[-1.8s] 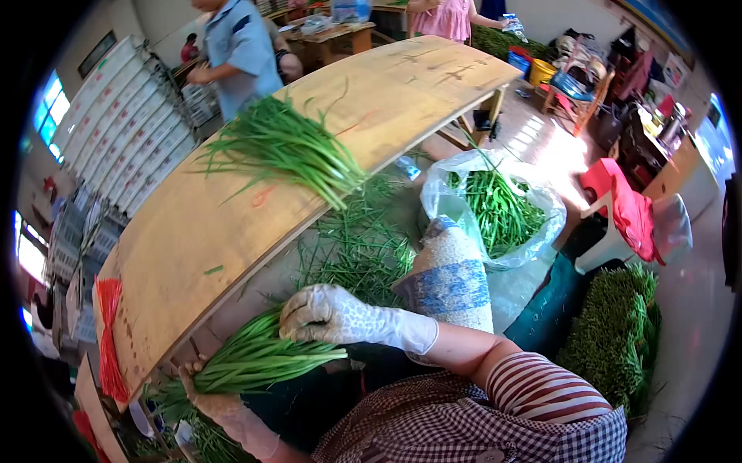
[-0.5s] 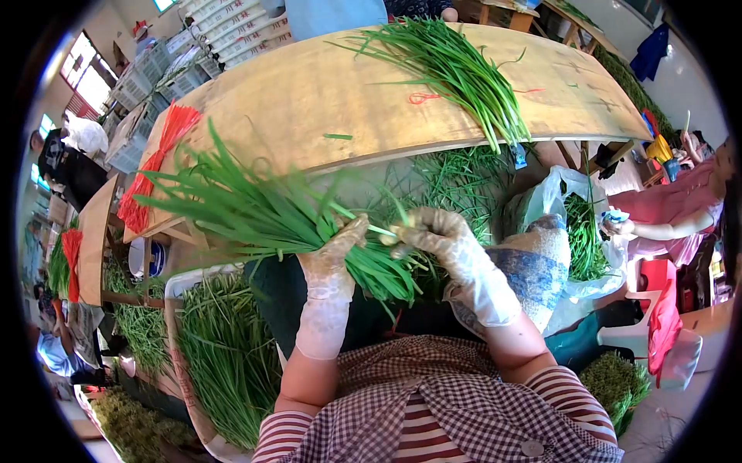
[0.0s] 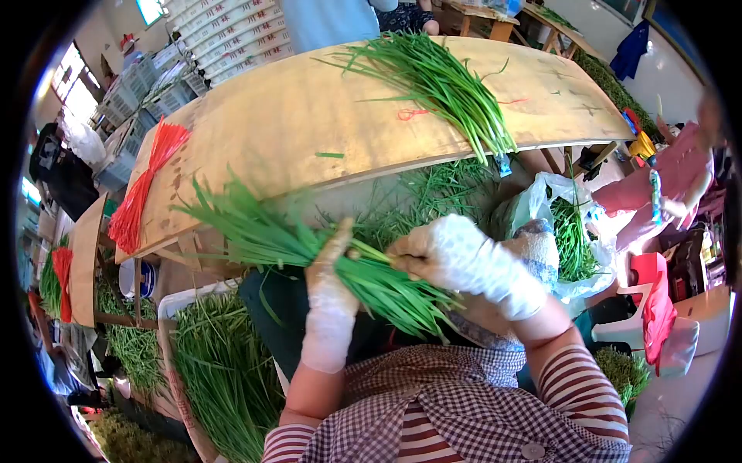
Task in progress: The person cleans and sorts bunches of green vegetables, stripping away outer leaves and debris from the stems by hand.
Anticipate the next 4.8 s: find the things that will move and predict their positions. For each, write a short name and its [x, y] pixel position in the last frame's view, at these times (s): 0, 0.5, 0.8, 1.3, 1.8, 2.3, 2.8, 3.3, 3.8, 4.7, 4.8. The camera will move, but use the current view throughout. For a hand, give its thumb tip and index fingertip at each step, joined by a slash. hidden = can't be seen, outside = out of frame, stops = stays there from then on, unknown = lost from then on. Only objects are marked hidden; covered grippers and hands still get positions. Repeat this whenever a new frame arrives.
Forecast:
bunch of green garlic chives: [319, 255] [307, 272] [296, 258] [321, 253] [301, 265] [310, 273] [304, 264] [298, 258] [300, 260] [306, 251] [302, 249]
single garlic chive stalk: [357, 245] [451, 26] hidden hidden hidden hidden hidden hidden hidden hidden hidden
left hand: [345, 231]/[342, 227] [249, 245]/[256, 235] [206, 255]/[210, 234] [232, 248]/[244, 239] [201, 265]/[209, 270] [213, 261]/[223, 269] [200, 266]/[209, 265] [205, 264]/[221, 260] [209, 263]/[225, 255] [216, 261]/[232, 256] [210, 262]/[226, 258]
right hand: [400, 262]/[400, 254] [480, 55]/[484, 50] [453, 176]/[456, 158] [394, 228]/[390, 226] [467, 189]/[467, 180] [403, 251]/[405, 243] [401, 248]/[394, 225] [388, 266]/[383, 242] [501, 213]/[486, 229] [396, 239]/[392, 232] [410, 228]/[410, 221]

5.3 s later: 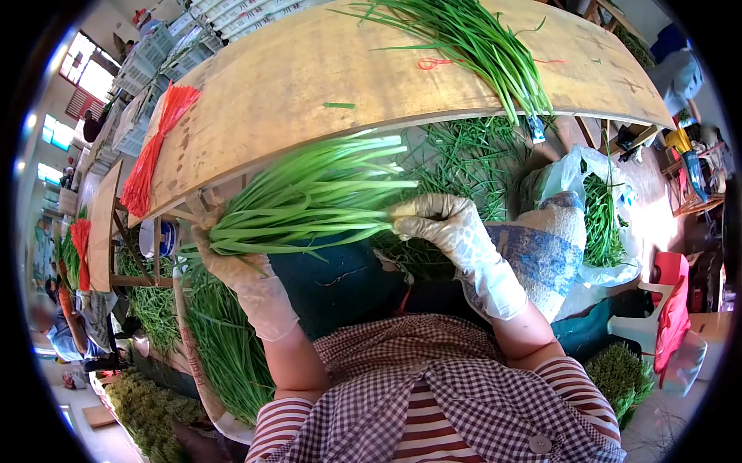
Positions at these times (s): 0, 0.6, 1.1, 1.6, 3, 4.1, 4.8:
bunch of green garlic chives: [296, 206] [299, 213] [278, 214] [280, 228] [288, 230] [297, 247] [266, 243]
left hand: [196, 226]/[199, 197] [199, 223]/[207, 202] [182, 230]/[196, 226] [173, 235]/[184, 207] [193, 227]/[192, 221] [193, 226]/[193, 200] [241, 250]/[232, 226]
right hand: [399, 224]/[395, 216] [387, 226]/[384, 211] [497, 183]/[493, 170] [361, 360]/[353, 347] [460, 199]/[439, 191] [386, 234]/[379, 222] [480, 184]/[482, 171]

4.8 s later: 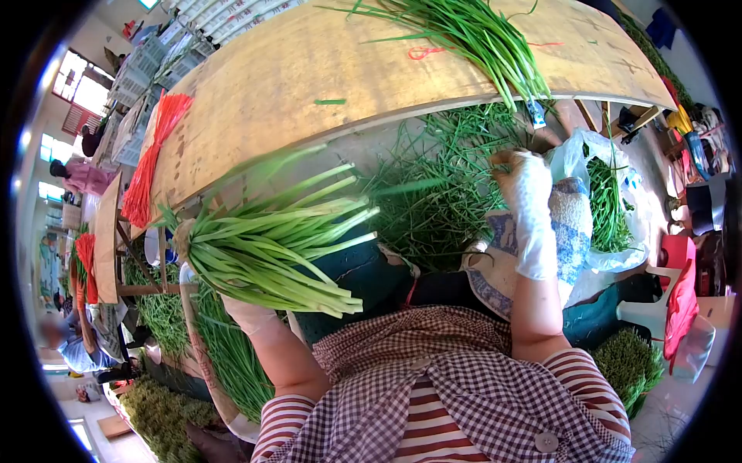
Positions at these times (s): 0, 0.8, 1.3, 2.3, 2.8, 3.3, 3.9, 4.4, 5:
bunch of green garlic chives: [267, 245] [283, 245] [274, 243] [274, 249] [289, 263] [298, 271] [295, 276] [274, 238] [405, 214]
left hand: [242, 254]/[231, 231] [258, 245]/[235, 223] [253, 264]/[242, 238] [252, 239]/[238, 231] [165, 250]/[180, 263] [171, 258]/[186, 268] [174, 243]/[191, 254] [197, 178]/[209, 175] [193, 205]/[199, 186]
right hand: [480, 173]/[482, 160] [400, 235]/[393, 230] [380, 224]/[375, 216] [404, 271]/[384, 255] [418, 178]/[411, 166] [403, 210]/[392, 202] [380, 271]/[354, 186] [396, 342]/[340, 279] [475, 205]/[474, 197]

